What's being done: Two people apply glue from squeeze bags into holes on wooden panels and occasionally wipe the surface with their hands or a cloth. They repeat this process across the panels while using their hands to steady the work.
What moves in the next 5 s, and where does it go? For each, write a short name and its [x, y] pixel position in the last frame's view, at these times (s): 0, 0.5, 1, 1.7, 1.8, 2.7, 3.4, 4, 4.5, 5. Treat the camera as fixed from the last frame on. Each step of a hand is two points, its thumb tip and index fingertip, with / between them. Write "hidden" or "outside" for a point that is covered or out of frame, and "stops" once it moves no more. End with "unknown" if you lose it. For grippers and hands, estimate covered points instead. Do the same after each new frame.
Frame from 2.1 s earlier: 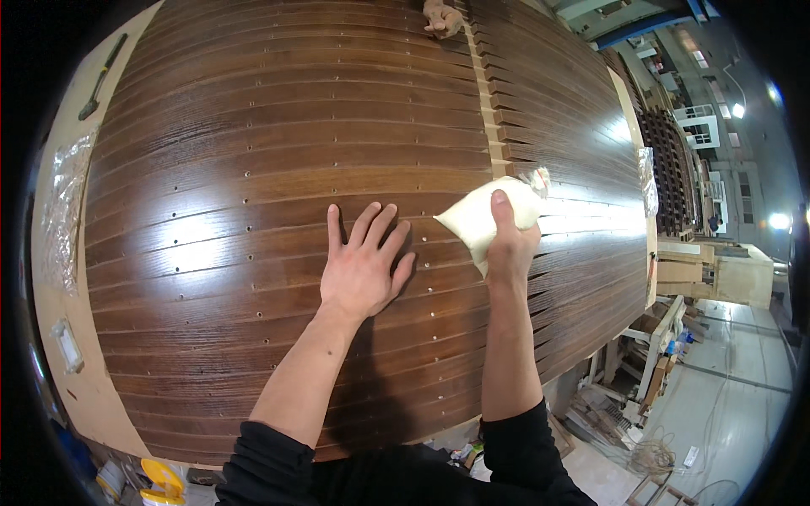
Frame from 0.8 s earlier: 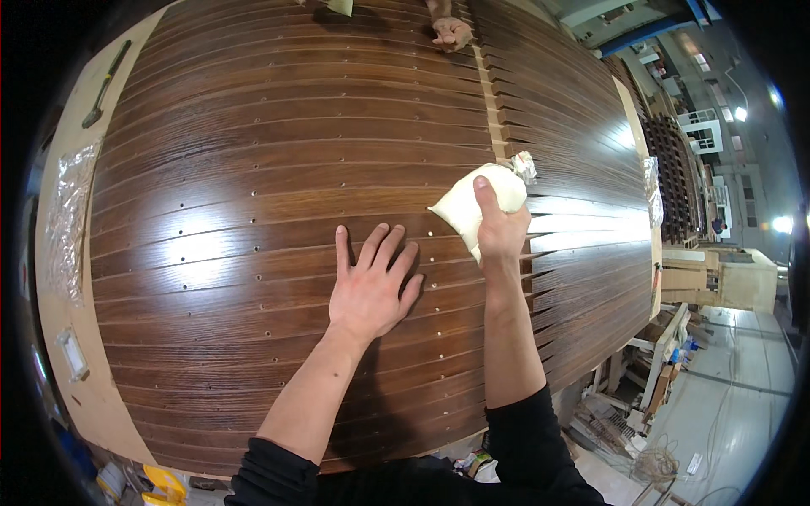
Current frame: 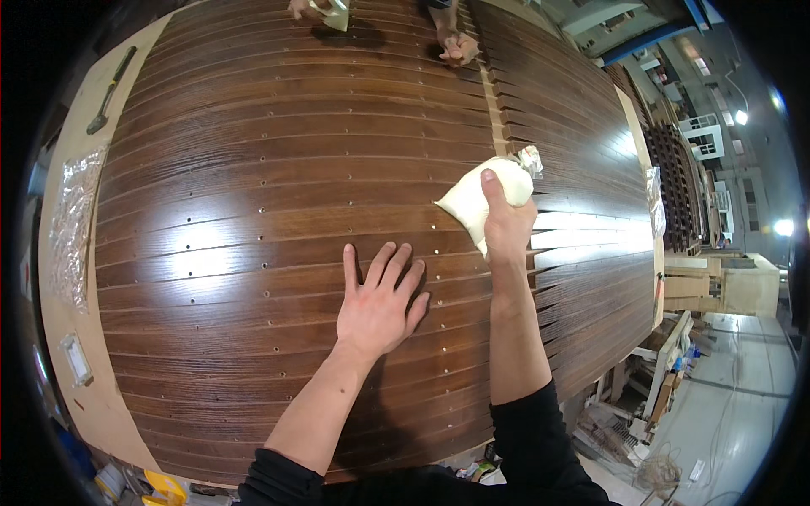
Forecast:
cream-colored glue squeeze bag: [486, 197] [473, 197] [500, 273] [503, 267] [515, 244] [480, 170] [482, 151] [474, 153] [497, 183] [494, 180]
left hand: [423, 297]/[418, 263] [420, 298]/[413, 265] [415, 301]/[411, 270] [386, 128]/[383, 119] [387, 125]/[386, 114] [392, 118]/[390, 111] [390, 119]/[391, 113] [389, 118]/[390, 115] [384, 117]/[388, 114] [382, 131]/[379, 131]
right hand: [484, 171]/[488, 168] [469, 176]/[477, 173] [540, 262]/[515, 229] [542, 260]/[515, 231] [562, 244]/[533, 207] [462, 164]/[474, 154] [474, 136]/[479, 133] [460, 140]/[470, 136] [531, 167]/[500, 139] [526, 169]/[500, 147]

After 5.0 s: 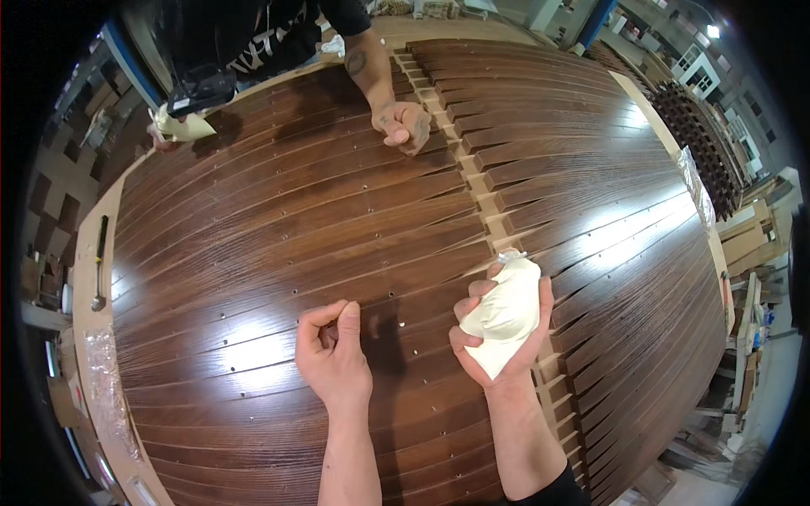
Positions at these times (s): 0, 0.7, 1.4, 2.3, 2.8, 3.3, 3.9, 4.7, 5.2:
cream-colored glue squeeze bag: [505, 314] outside outside [686, 472] [668, 455] [655, 457] [663, 456] [660, 447] [657, 434]
left hand: [345, 305]/[342, 304] [383, 471]/[382, 475] outside [597, 487]/[610, 459] [603, 488]/[612, 455] [606, 489]/[615, 457] stops
right hand: [546, 277]/[502, 267] outside outside [700, 459]/[698, 456] [683, 448]/[669, 435] [653, 457]/[654, 445] [663, 457]/[664, 444] [658, 448]/[660, 434] [654, 433]/[656, 419]

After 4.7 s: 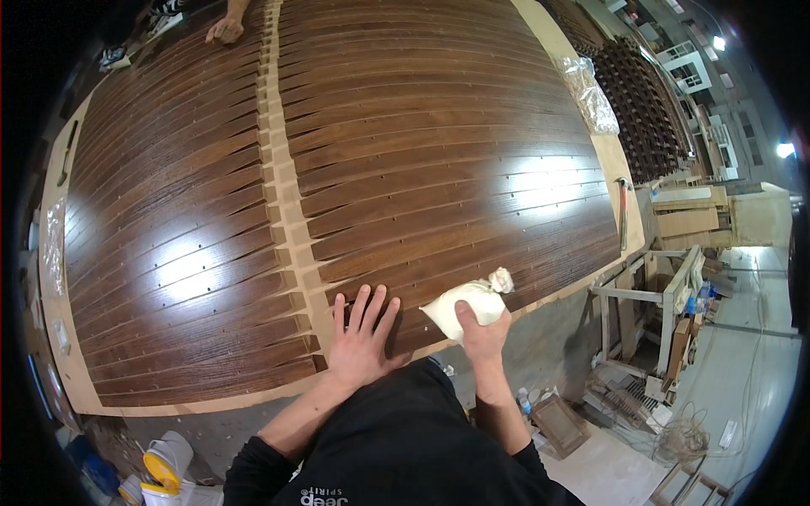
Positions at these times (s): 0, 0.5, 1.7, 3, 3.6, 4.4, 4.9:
cream-colored glue squeeze bag: [463, 307] [455, 285] [452, 256] [436, 215] [436, 195] [494, 216] [495, 227]
left hand: [406, 357]/[395, 302] [408, 357]/[395, 302] [407, 363]/[397, 307] [409, 360]/[399, 307] [397, 354]/[399, 311] [403, 351]/[401, 310] [357, 187]/[340, 154]
right hand: [454, 302]/[465, 290] [444, 277]/[455, 265] [442, 249]/[454, 239] [423, 207]/[435, 199] [427, 184]/[437, 177] [529, 194]/[496, 170] [538, 204]/[494, 184]

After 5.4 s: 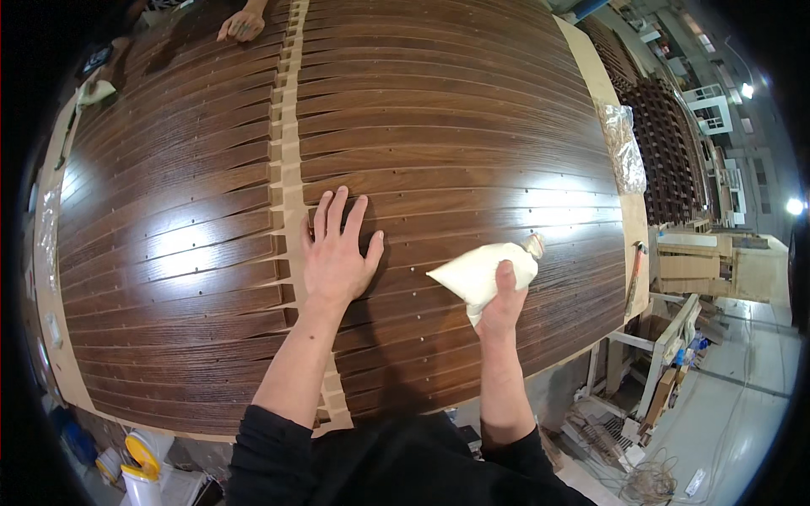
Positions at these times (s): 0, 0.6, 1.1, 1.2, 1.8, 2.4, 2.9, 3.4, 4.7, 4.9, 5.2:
cream-colored glue squeeze bag: [485, 276] [454, 242] [467, 237] [465, 227] [457, 219] [447, 192] [444, 168] [453, 154] [433, 120] [430, 121] [449, 118]
right hand: [510, 263]/[498, 246] [446, 230]/[457, 219] [454, 224]/[467, 212] [457, 212]/[468, 201] [441, 208]/[455, 197] [434, 179]/[447, 171] [435, 154]/[446, 147] [445, 137]/[454, 132] [422, 103]/[432, 100] [417, 105]/[427, 102] [454, 94]/[455, 94]

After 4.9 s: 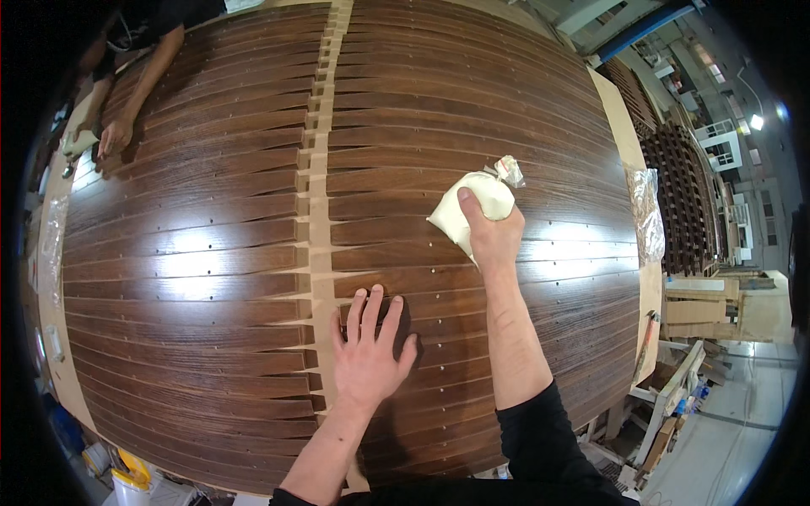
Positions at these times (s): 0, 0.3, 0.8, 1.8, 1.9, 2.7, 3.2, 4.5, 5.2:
cream-colored glue squeeze bag: [472, 209] [493, 208] [470, 184] [509, 210] [510, 238] [542, 464] [527, 459] [528, 441] [546, 449]
left hand: [408, 340]/[396, 301] [408, 341]/[396, 303] [407, 344]/[395, 305] [399, 345]/[390, 307] [399, 342]/[391, 305] [466, 465]/[484, 429] stops
right hand: [461, 192]/[469, 184] [502, 183]/[500, 179] [463, 167]/[469, 162] [548, 199]/[522, 176] [547, 225]/[529, 206] [568, 466]/[553, 447] [528, 456]/[531, 446] [525, 435]/[533, 427] [568, 444]/[558, 429]

